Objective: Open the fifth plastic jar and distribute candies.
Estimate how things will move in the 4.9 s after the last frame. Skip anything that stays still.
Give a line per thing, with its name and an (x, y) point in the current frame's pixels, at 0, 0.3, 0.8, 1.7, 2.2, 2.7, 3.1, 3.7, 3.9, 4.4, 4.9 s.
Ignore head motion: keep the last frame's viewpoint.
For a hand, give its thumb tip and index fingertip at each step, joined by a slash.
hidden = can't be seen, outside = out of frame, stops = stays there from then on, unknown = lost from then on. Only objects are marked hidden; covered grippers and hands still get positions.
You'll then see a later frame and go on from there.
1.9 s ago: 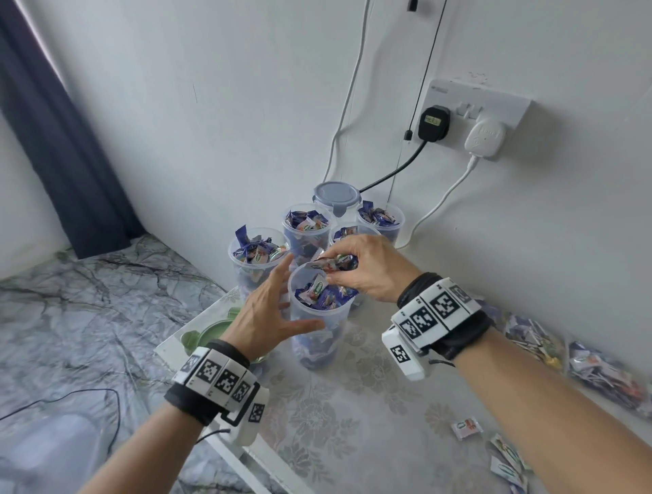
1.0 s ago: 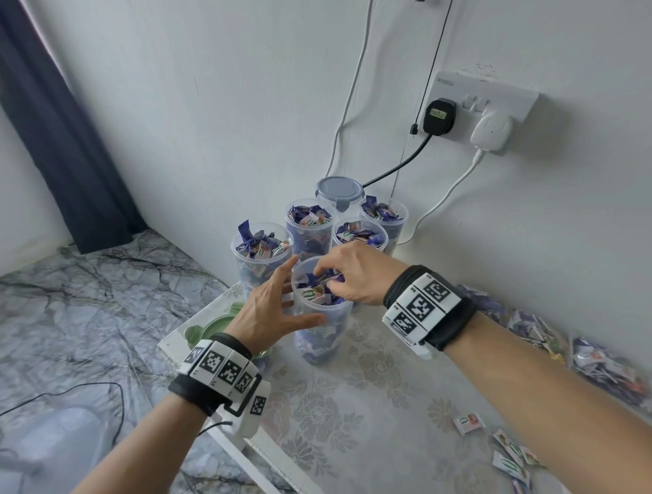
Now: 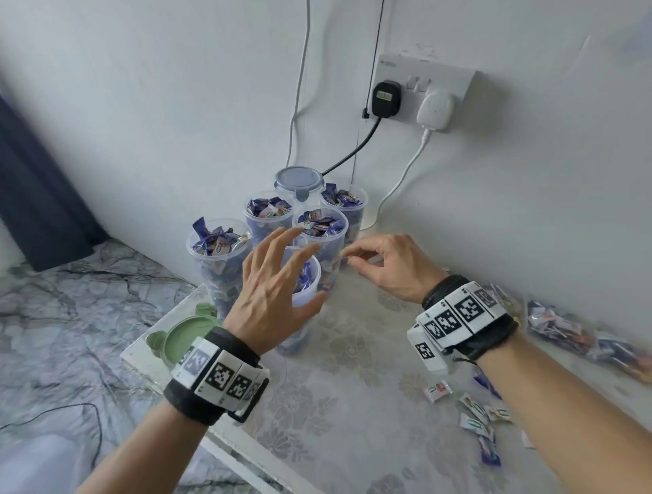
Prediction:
bunch of wrapped candies: (469, 420) (469, 420) (469, 420) (470, 410) (470, 403) (464, 399) (462, 389) (381, 288) (306, 256) (296, 275) hidden
bunch of wrapped candies: (491, 395) (491, 395) (511, 398) (528, 424) (531, 428) (524, 430) (531, 429) (460, 329) (407, 282) (341, 245) (278, 269)
left hand: (326, 293)/(319, 245) (418, 337)/(414, 313) (476, 443)/(465, 382) (486, 424)/(485, 391) (479, 410)/(478, 392) (473, 409)/(472, 394) (465, 397)/(465, 392) (393, 301)/(398, 288) (320, 268)/(324, 254) (295, 269)/(300, 240) (289, 304)/(264, 231)
right hand: (350, 260)/(342, 255) (462, 308)/(446, 306) (520, 408)/(479, 376) (507, 437)/(490, 404) (515, 428)/(504, 420) (515, 438)/(498, 423) (525, 431)/(504, 419) (445, 334)/(437, 327) (396, 292)/(387, 284) (331, 254)/(321, 243) (288, 269)/(265, 258)

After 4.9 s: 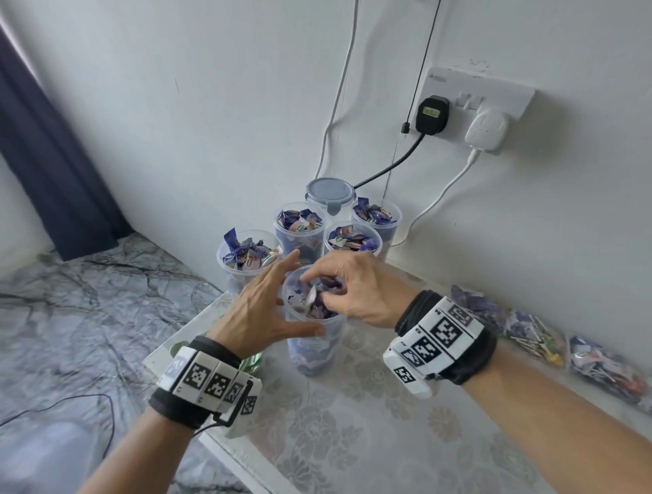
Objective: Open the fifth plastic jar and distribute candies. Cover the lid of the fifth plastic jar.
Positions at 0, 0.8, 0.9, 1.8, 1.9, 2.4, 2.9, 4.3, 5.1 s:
clear plastic jar full of candies: (313, 324) (313, 324) (313, 324) (313, 324) (313, 324) (313, 324) (313, 324) (291, 264) (246, 238)
tall translucent plastic jar: (330, 212) (330, 212) (330, 212) (330, 212) (330, 212) (330, 212) (327, 211) (392, 163) (324, 320)
blue-grey clip lid: (330, 190) (330, 190) (330, 190) (330, 190) (330, 190) (330, 190) (321, 191) (423, 87) (327, 282)
left hand: (324, 332)/(300, 249) (321, 330)/(294, 245) (320, 330)/(292, 245) (322, 309)/(316, 264) (324, 284)/(320, 252) (334, 289)/(333, 239) (328, 333)/(334, 254) (304, 267)/(293, 173) (263, 218)/(236, 118)
right hand: (324, 293)/(301, 280) (312, 285)/(295, 277) (313, 279)/(302, 272) (341, 262)/(331, 252) (347, 246)/(338, 235) (332, 196)/(332, 180) (313, 203)/(320, 182) (414, 92)/(410, 70) (315, 322)/(330, 284)

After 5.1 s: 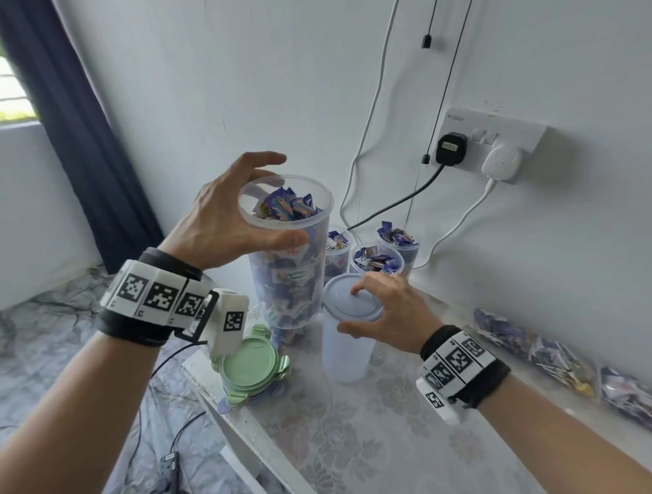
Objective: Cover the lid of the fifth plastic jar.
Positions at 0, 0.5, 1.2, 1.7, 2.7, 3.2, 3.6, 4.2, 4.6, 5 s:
clear plastic jar full of candies: (287, 252) (310, 199) (361, 160) (358, 208) (356, 230) stops
left hand: (304, 235)/(285, 156) (333, 158)/(313, 96) (351, 145)/(343, 108) (347, 197)/(347, 168) (361, 190)/(352, 201) (357, 189)/(345, 204) (356, 185)/(346, 199) (359, 196)/(346, 205) (343, 193)/(339, 188) (329, 272)/(325, 277)
right hand: (341, 331)/(354, 299) (339, 195)/(347, 156) (360, 149)/(384, 124) (356, 192)/(379, 175) (365, 206)/(368, 209) (374, 206)/(372, 211) (370, 206)/(369, 212) (366, 213)/(367, 216) (379, 217)/(372, 211) (396, 275)/(393, 277)

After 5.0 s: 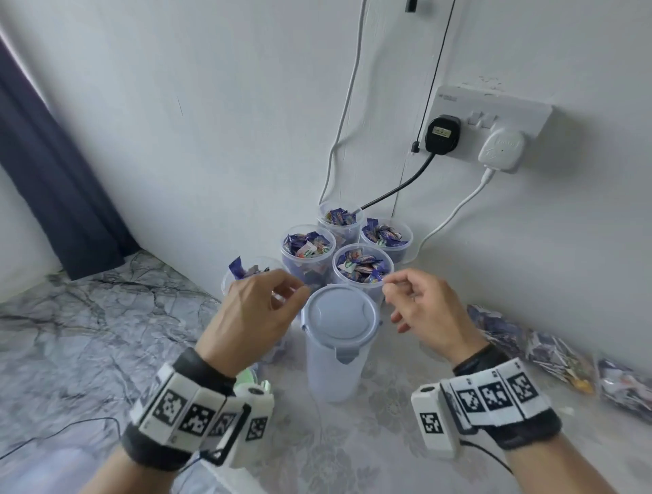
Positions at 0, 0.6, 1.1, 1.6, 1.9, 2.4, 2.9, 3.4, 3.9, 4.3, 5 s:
tall translucent plastic jar: (337, 349) (339, 353) (342, 357) (343, 358) (347, 359) (350, 362) (346, 362) (346, 362) (346, 362) (346, 362) (348, 351)
blue-grey clip lid: (340, 315) (341, 313) (339, 315) (337, 310) (342, 313) (346, 315) (349, 306) (265, 343) (232, 381) (230, 382) (222, 377)
left hand: (308, 289)/(304, 295) (310, 306)/(315, 311) (308, 304)/(301, 304) (306, 324)/(308, 328) (313, 323)/(314, 342) (317, 321)/(309, 343) (304, 308)/(300, 332) (194, 374)/(201, 370) (174, 390)/(179, 384) (175, 391)/(179, 387) (345, 392)/(316, 336)
right hand: (386, 285)/(382, 287) (373, 312)/(374, 326) (373, 316)/(381, 319) (374, 305)/(379, 326) (370, 309)/(374, 319) (372, 321)/(378, 325) (403, 297)/(410, 315) (339, 348)/(330, 347) (266, 391)/(258, 392) (271, 398)/(259, 391) (344, 395)/(362, 340)

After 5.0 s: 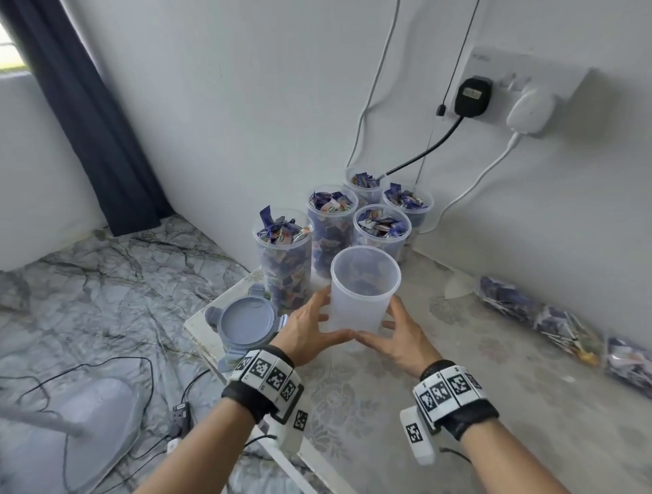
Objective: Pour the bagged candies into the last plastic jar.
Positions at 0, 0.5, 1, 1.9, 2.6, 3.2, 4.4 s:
tall translucent plastic jar: (361, 294) (490, 344) (585, 402) (575, 403) stops
small clear bag of candies: (506, 299) (506, 299) (506, 299) (506, 299) (508, 294) (589, 297) (637, 297)
left hand: (354, 332)/(332, 285) (463, 377)/(451, 326) (543, 425)/(535, 368) (484, 282)/(470, 281) (484, 281)/(486, 281) (613, 261)/(600, 261) outside
right hand: (354, 335)/(374, 292) (472, 385)/(505, 344) (556, 440)/(599, 407) (587, 346)/(577, 340) (526, 307)/(531, 305) (620, 244)/(607, 273) outside

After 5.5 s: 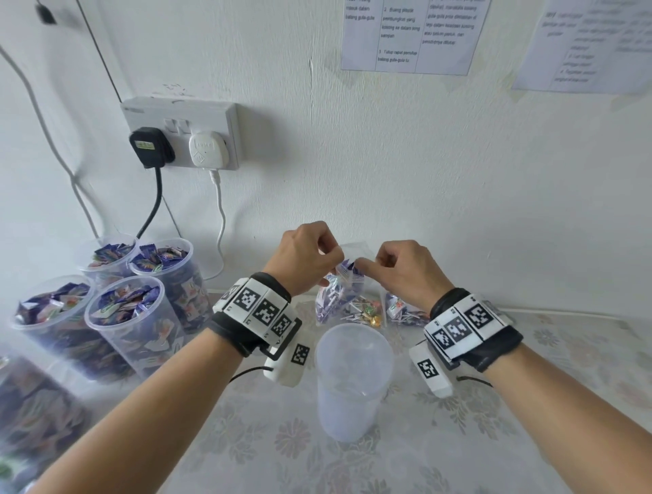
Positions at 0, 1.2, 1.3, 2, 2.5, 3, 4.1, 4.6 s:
small clear bag of candies: (339, 285) (394, 288) (398, 298) (398, 328) (384, 333) (380, 331) (375, 330) (379, 323)
left hand: (337, 247)/(331, 253) (355, 265)/(351, 265) (355, 279)/(354, 272) (345, 334)/(343, 330) (339, 349)/(340, 319) (351, 407)/(343, 319) (354, 411)/(336, 322) (356, 411)/(338, 322)
right hand: (361, 260)/(381, 275) (431, 280)/(409, 281) (440, 284)/(422, 288) (438, 292)/(422, 278) (415, 296)/(402, 277) (407, 311)/(399, 282) (397, 297)/(384, 294) (402, 285)/(390, 273)

